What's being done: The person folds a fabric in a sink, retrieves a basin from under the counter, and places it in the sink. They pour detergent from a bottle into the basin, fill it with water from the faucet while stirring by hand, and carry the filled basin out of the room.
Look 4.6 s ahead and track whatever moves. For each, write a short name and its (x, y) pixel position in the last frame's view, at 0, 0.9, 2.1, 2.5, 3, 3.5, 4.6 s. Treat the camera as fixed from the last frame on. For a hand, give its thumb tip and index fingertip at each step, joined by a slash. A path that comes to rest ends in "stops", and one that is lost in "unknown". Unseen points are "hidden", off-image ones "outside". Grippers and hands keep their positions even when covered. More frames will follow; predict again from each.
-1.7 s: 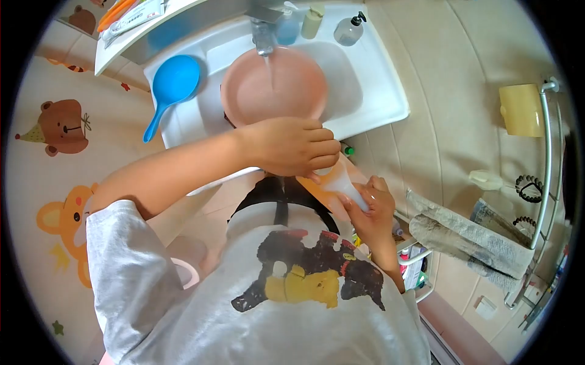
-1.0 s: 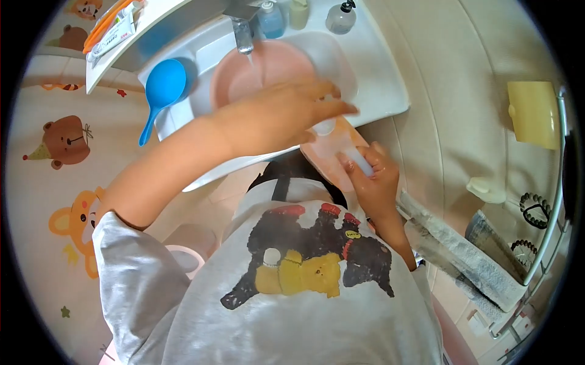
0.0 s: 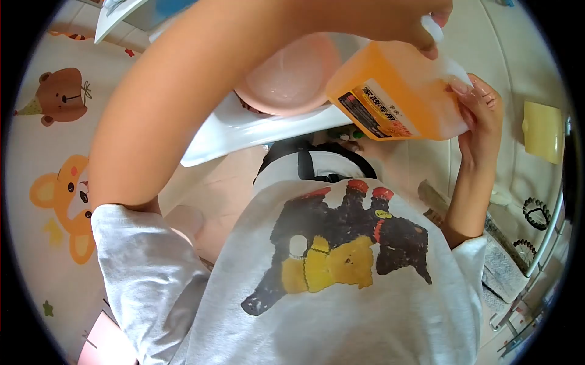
orange detergent bottle: (400, 93) (346, 87) (310, 90) (310, 92) (319, 72) (333, 84) (373, 163)
white bottle cap: (431, 29) (291, 90) (295, 109) (299, 112) (227, 94) (254, 54) hidden
left hand: (428, 46)/(424, 22) (274, 74)/(296, 84) (283, 96)/(301, 105) (287, 101)/(302, 107) (215, 88)/(231, 88) (257, 62)/(254, 47) (352, 147)/(369, 134)
right hand: (461, 85)/(448, 75) (375, 82)/(372, 78) (327, 60)/(329, 68) (327, 58)/(330, 63) (354, 56)/(354, 62) (379, 62)/(378, 78) (379, 153)/(380, 168)

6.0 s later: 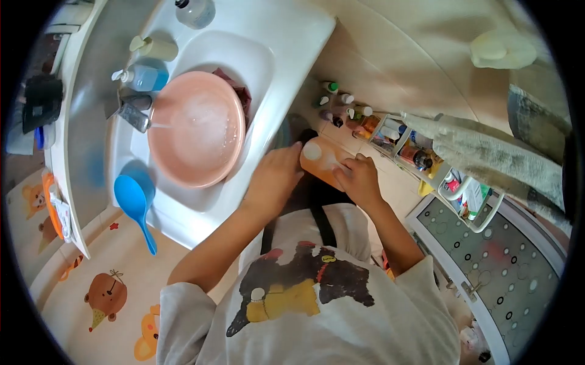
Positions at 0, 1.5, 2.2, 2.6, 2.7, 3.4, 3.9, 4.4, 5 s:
left hand: (298, 170)/(297, 152) (239, 209)/(228, 193) (221, 132)/(219, 114) (222, 128)/(225, 122) (219, 128)/(222, 123) (207, 127)/(203, 124) (214, 128)/(208, 126) (216, 121)/(207, 122) (217, 124)/(203, 118)
right hand: (333, 169)/(342, 168) (312, 108)/(312, 110) (345, 153)/(343, 154) (364, 156)/(362, 159) (360, 153)/(358, 155) (362, 132)/(358, 131) (215, 82)/(213, 81) (134, 97)/(115, 106) (180, 90)/(157, 85)

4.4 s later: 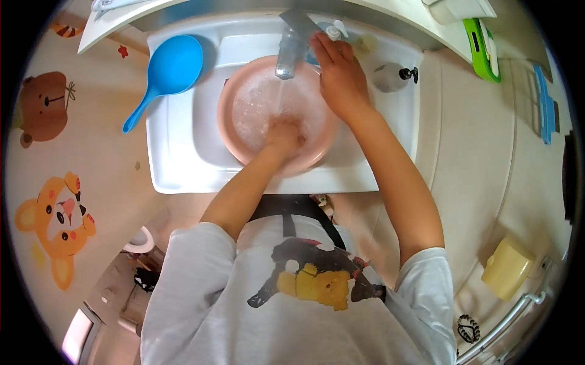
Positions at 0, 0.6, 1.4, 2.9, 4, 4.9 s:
pink plastic basin: (277, 115) (277, 115) (277, 115) (282, 122) (289, 230) (282, 358)
left hand: (295, 130)/(287, 117) (293, 132)/(290, 112) (264, 120)/(266, 106) (226, 113)/(223, 124) (269, 198)/(247, 203) outside/(324, 355)
right hand: (329, 68)/(316, 43) (338, 114)/(339, 87) (345, 102)/(343, 83) (338, 128)/(341, 129) (317, 278)/(318, 277) outside

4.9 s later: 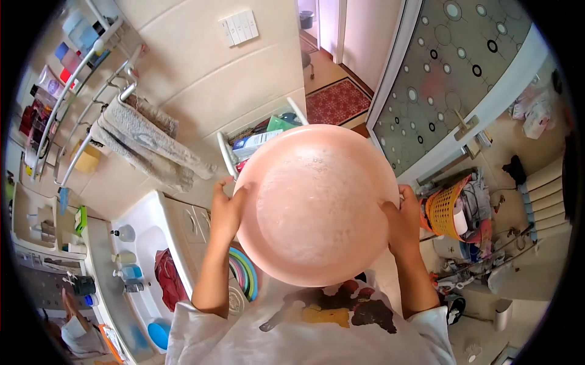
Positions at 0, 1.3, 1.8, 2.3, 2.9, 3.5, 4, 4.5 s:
pink plastic basin: (316, 204) (305, 59) (321, 58) (369, 61) (375, 41) (349, 17) outside outside
left hand: (245, 186)/(233, 179) (243, 38)/(225, 25) (258, 47)/(246, 46) (324, 55)/(316, 56) (341, 33)/(337, 36) (321, 14)/(316, 16) outside/(299, 2) outside/(274, 2)
right hand: (383, 200)/(386, 191) (390, 73)/(394, 71) (391, 66)/(392, 64) (414, 51)/(413, 50) (409, 33)/(409, 35) (377, 10)/(377, 13) outside outside

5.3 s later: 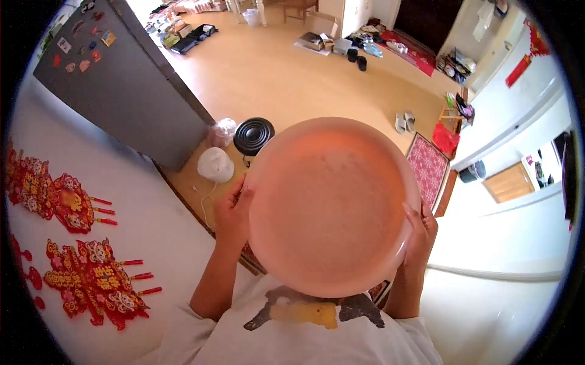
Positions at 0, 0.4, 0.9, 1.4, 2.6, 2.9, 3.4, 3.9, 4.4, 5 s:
pink plastic basin: (332, 207) (333, 117) (304, 54) (274, 23) outside outside outside (175, 7) (160, 14) (151, 15)
left hand: (251, 185)/(249, 174) (259, 109)/(255, 107) (257, 50)/(258, 52) (240, 24)/(241, 26) (209, 2)/(208, 4) (198, 2)/(197, 4) (178, 7)/(178, 10) (163, 12)/(162, 15) (151, 19)/(150, 21) (143, 20)/(142, 21)
right hand: (410, 206)/(410, 192) (395, 106)/(392, 100) (351, 46)/(349, 46) (309, 14)/(308, 15) outside outside outside outside (170, 7)/(170, 7) (160, 9)/(159, 10)

